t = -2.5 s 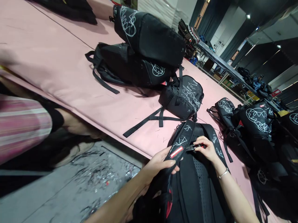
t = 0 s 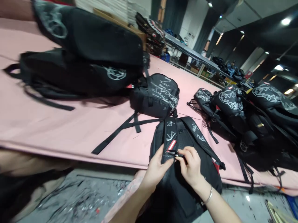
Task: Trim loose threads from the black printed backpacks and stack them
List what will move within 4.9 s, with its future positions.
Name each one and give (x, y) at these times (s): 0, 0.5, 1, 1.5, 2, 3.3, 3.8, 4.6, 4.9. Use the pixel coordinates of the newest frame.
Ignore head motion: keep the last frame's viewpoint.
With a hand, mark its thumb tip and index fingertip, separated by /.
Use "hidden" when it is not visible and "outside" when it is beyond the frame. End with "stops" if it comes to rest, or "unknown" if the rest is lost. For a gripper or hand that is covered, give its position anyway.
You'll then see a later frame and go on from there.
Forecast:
black printed backpack: (184, 177) (183, 166) (168, 163) (160, 171) (164, 169) (173, 174) (177, 173) (177, 172) (178, 171)
thread snips with red handle: (176, 154) (230, 161) (206, 199) (180, 216) (192, 174) (204, 208) (199, 211) (199, 208) outside
left hand: (175, 157)/(171, 142) (185, 215)/(198, 196) (158, 187)/(162, 181) (185, 170)/(183, 173) (186, 170)/(185, 175) (182, 208)/(178, 215) (182, 203)/(177, 212) (184, 203)/(178, 211) (188, 189)/(184, 187)
right hand: (180, 157)/(177, 152) (225, 155)/(224, 159) (197, 198)/(198, 190) (179, 222)/(174, 219) (194, 178)/(194, 177) (208, 214)/(202, 210) (204, 215)/(201, 211) (204, 213)/(201, 208) outside/(184, 215)

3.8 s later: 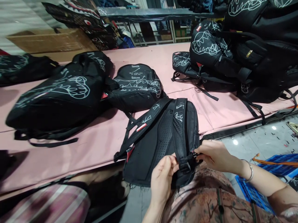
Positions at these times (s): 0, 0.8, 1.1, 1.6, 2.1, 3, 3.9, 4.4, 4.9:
thread snips with red handle: (193, 155) (192, 154) (196, 168) (193, 158) (188, 147) (188, 149) (198, 166) (191, 152) (191, 158)
left hand: (172, 157)/(175, 163) (174, 157)/(174, 162) (173, 147)/(175, 147) (173, 142)/(173, 146) (176, 145)/(174, 147) (177, 144)/(174, 148) (172, 139)/(171, 141) (175, 139)/(173, 142) (174, 141)/(171, 144)
right hand: (198, 156)/(196, 155) (196, 155)/(194, 154) (188, 171)/(188, 161) (188, 163)/(187, 153) (192, 148)/(189, 146) (193, 151)/(189, 147) (190, 160)/(189, 158) (189, 151)/(182, 148) (190, 151)/(186, 154)

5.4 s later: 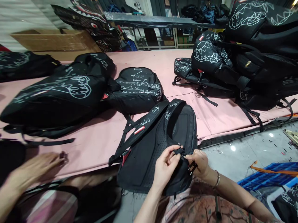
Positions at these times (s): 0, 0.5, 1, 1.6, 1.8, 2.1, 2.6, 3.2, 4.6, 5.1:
thread snips with red handle: (192, 167) (191, 165) (191, 150) (187, 153) (187, 153) (187, 154) (188, 154) (190, 154) (192, 150) (191, 140)
left hand: (181, 155)/(180, 149) (175, 156)/(177, 159) (174, 156)/(175, 162) (175, 157)/(175, 163) (174, 158)/(176, 164) (174, 158)/(176, 163) (177, 156)/(174, 158) (177, 155)/(173, 159) (182, 158)/(181, 152) unknown
right hand: (191, 161)/(186, 161) (187, 162)/(182, 163) (192, 151)/(190, 152) (188, 155)/(190, 154) (189, 156)/(192, 154) (189, 156)/(194, 156) (190, 157)/(193, 156) (189, 155)/(190, 158) (182, 151)/(187, 154) (185, 148)/(189, 150)

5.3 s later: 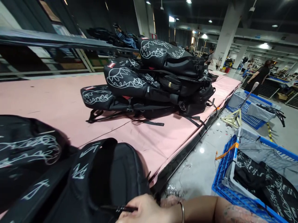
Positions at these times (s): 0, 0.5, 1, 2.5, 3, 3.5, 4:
thread snips with red handle: (120, 209) (131, 213) (135, 221) (149, 184) (145, 169) (140, 171) (147, 163)
right hand: outside outside (140, 222)/(138, 219) (148, 172)/(145, 179) (145, 171)/(144, 169) (140, 171)/(140, 172) (147, 161)/(146, 162)

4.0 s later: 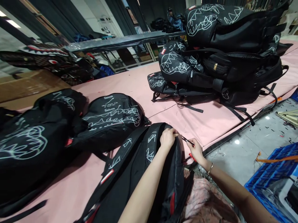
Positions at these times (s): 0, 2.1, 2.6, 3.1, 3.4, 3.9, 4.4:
black printed backpack: (140, 177) (125, 199) (143, 179) (148, 170) (150, 166) (150, 167) (149, 168)
thread snips with red handle: (189, 142) (197, 166) (209, 165) (219, 165) (225, 165) (203, 139) (200, 135)
left hand: (177, 134)/(177, 134) outside (184, 146)/(185, 143) (195, 140)/(192, 137) (194, 136)/(194, 138) (192, 130)/(192, 132) (192, 130)/(192, 130)
right hand: (188, 142)/(188, 142) (193, 164)/(201, 165) unknown

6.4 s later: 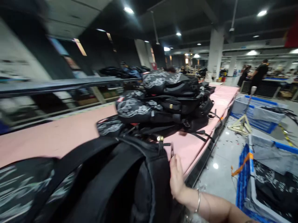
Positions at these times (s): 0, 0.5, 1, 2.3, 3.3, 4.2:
thread snips with red handle: (172, 152) outside hidden hidden hidden hidden
right hand: (173, 159)/(171, 151) outside unknown

